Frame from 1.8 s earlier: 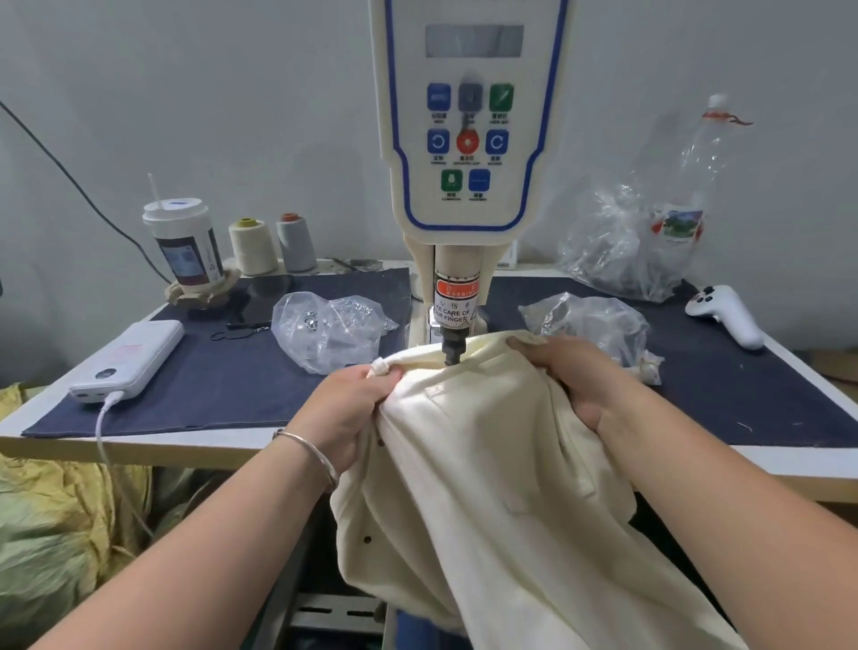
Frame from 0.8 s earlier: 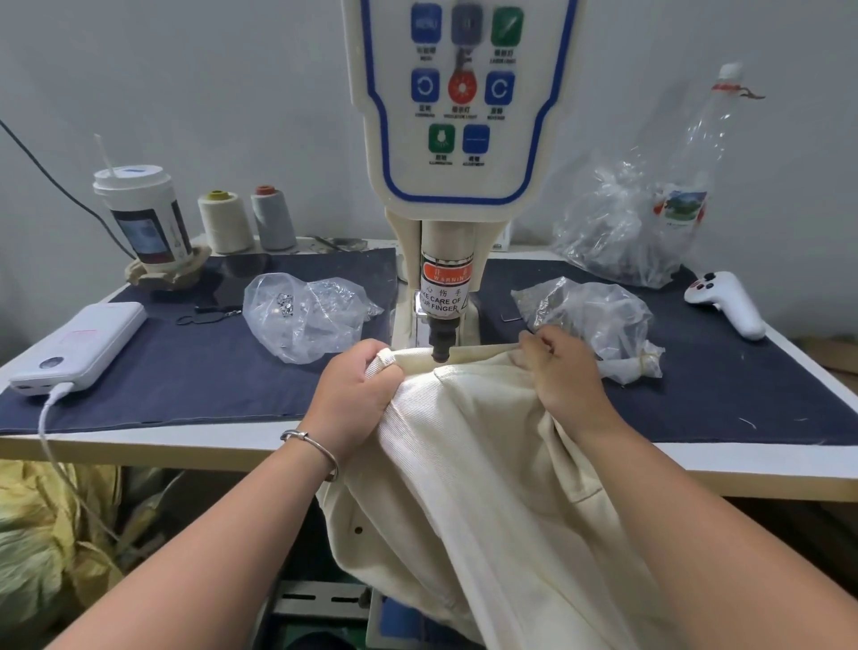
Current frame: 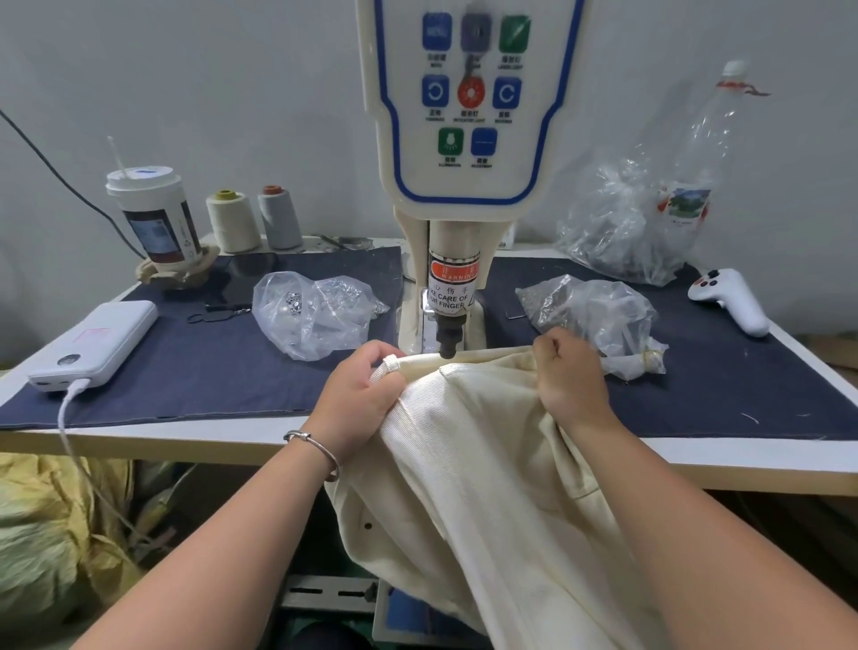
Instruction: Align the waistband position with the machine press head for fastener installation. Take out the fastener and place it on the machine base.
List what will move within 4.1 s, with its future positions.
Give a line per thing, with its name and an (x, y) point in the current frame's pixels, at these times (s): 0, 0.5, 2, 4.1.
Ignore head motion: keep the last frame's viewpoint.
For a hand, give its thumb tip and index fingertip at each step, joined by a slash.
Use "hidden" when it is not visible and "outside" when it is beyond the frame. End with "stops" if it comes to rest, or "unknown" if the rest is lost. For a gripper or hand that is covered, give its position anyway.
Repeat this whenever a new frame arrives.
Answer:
cream pants: (493, 496) (490, 497) (496, 542) (463, 517)
left hand: (402, 375)/(410, 364) (403, 375)/(410, 369) (340, 471)/(361, 459) (394, 409)/(377, 415)
right hand: (546, 337)/(547, 360) (547, 338)/(549, 361) (502, 375)/(472, 392) (590, 336)/(590, 339)

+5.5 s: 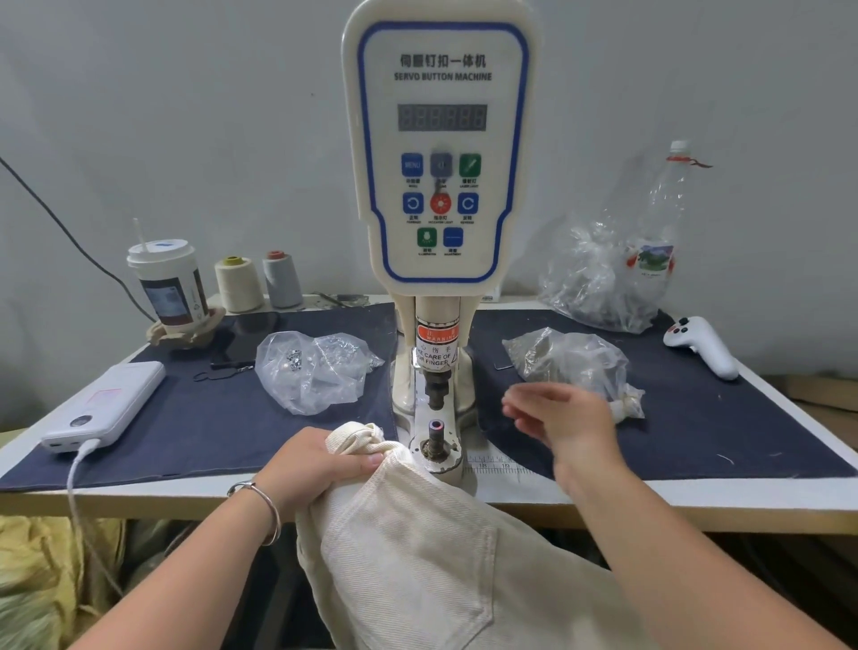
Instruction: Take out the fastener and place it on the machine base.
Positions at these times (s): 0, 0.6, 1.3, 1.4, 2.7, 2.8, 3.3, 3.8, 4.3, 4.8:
small metal rivet cap: hidden (447, 400) (436, 408) (437, 408) (478, 458) (478, 458) (471, 454) (457, 433) (441, 407) (434, 410)
right hand: (509, 397)/(511, 393) (447, 406)/(451, 397) (441, 413)/(448, 404) (442, 412)/(447, 404) (472, 463)/(475, 448) (465, 459)/(470, 443) (467, 452)/(474, 452) (478, 441)/(481, 447) (443, 412)/(450, 402) (443, 411)/(441, 415)

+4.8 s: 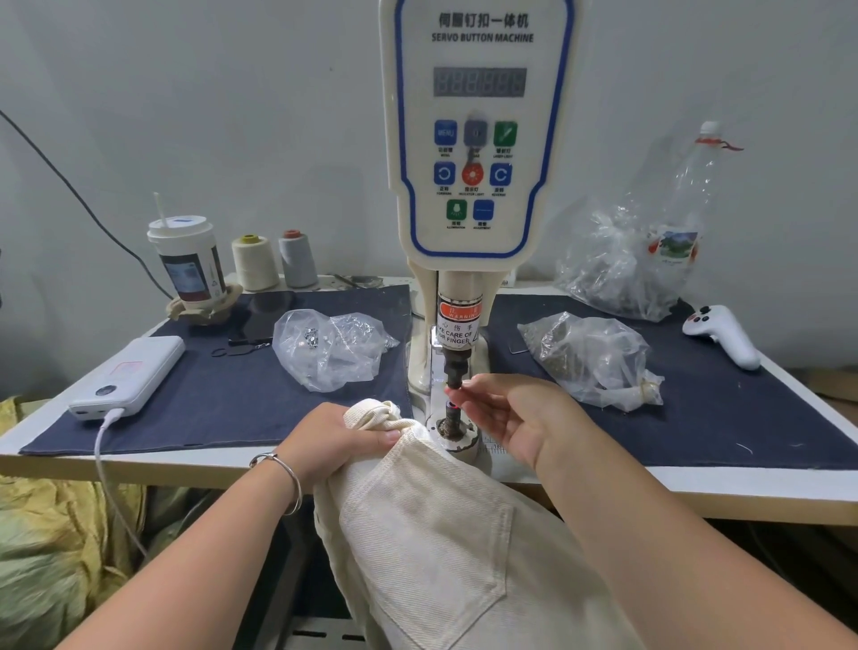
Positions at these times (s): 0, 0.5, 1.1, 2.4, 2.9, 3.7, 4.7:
cream pants: (449, 543) (451, 544) (447, 545) (391, 536) (371, 521) (371, 525) (379, 532)
left hand: (403, 435)/(382, 447) (404, 436)/(382, 449) (403, 435)/(385, 446) (376, 429)/(379, 436) (362, 414)/(370, 427) (364, 407)/(376, 409) (368, 423)/(383, 419)
right hand: (461, 390)/(459, 394) (462, 395)/(460, 396) (463, 391)/(463, 391) (327, 341)/(307, 331) (329, 335)/(325, 325) (325, 345)/(322, 330) (315, 308)/(316, 301)

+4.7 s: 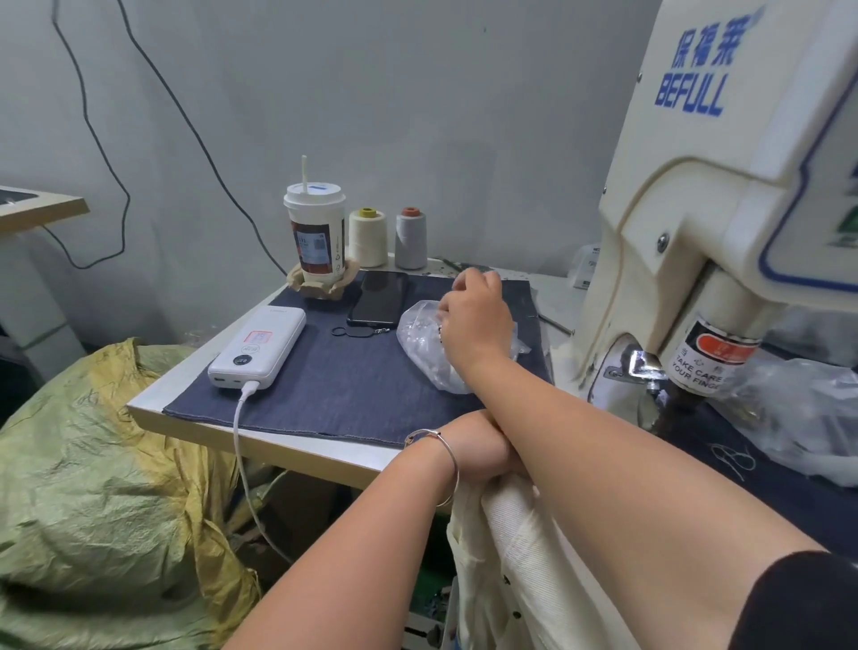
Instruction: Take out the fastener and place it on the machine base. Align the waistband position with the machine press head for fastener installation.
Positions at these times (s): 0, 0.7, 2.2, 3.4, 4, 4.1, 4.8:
cream pants: (523, 574) (634, 629) outside outside (720, 626) (718, 625) (667, 617)
left hand: (512, 443)/(525, 439) (563, 472)/(528, 472) (758, 603)/(744, 596) (637, 529)/(602, 526) (587, 415)/(537, 451) (599, 423)/(535, 455) (580, 433)/(526, 470)
right hand: (456, 301)/(456, 293) (714, 465)/(715, 470) (799, 570)/(709, 452) (719, 463)/(675, 478) (668, 389)/(707, 437) (665, 398)/(695, 445) (674, 416)/(694, 455)

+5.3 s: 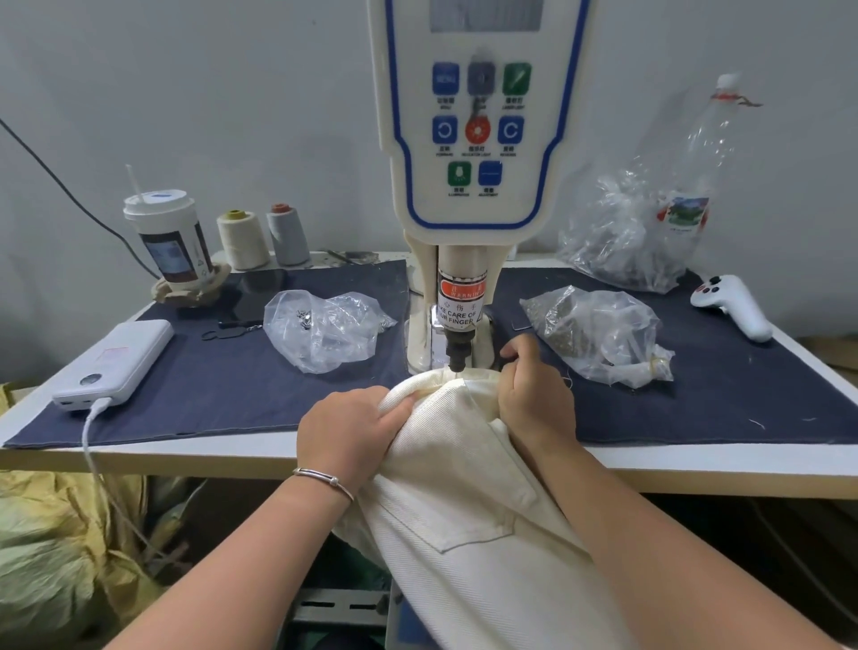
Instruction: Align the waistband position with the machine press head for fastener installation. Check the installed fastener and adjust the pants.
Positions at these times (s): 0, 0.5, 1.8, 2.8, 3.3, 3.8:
cream pants: (480, 516) (477, 515) (565, 583) hidden outside outside
left hand: (411, 386)/(373, 425) (412, 386)/(372, 424) (465, 438)/(479, 459) unknown
right hand: (516, 357)/(509, 347) (521, 355)/(513, 360) (572, 391)/(556, 399) unknown

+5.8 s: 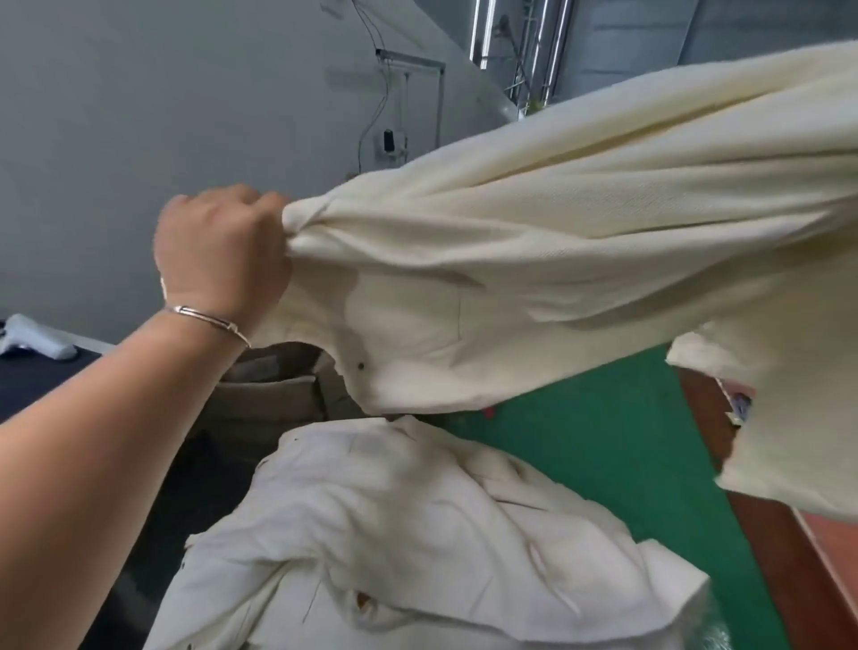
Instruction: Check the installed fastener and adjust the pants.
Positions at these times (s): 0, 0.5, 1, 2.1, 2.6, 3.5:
cream pants: (563, 255) (479, 363) (429, 474) (276, 480) hidden hidden
left hand: (244, 244)/(262, 245) (156, 325)/(169, 313) (178, 427)/(183, 401) (238, 516)/(262, 494) unknown

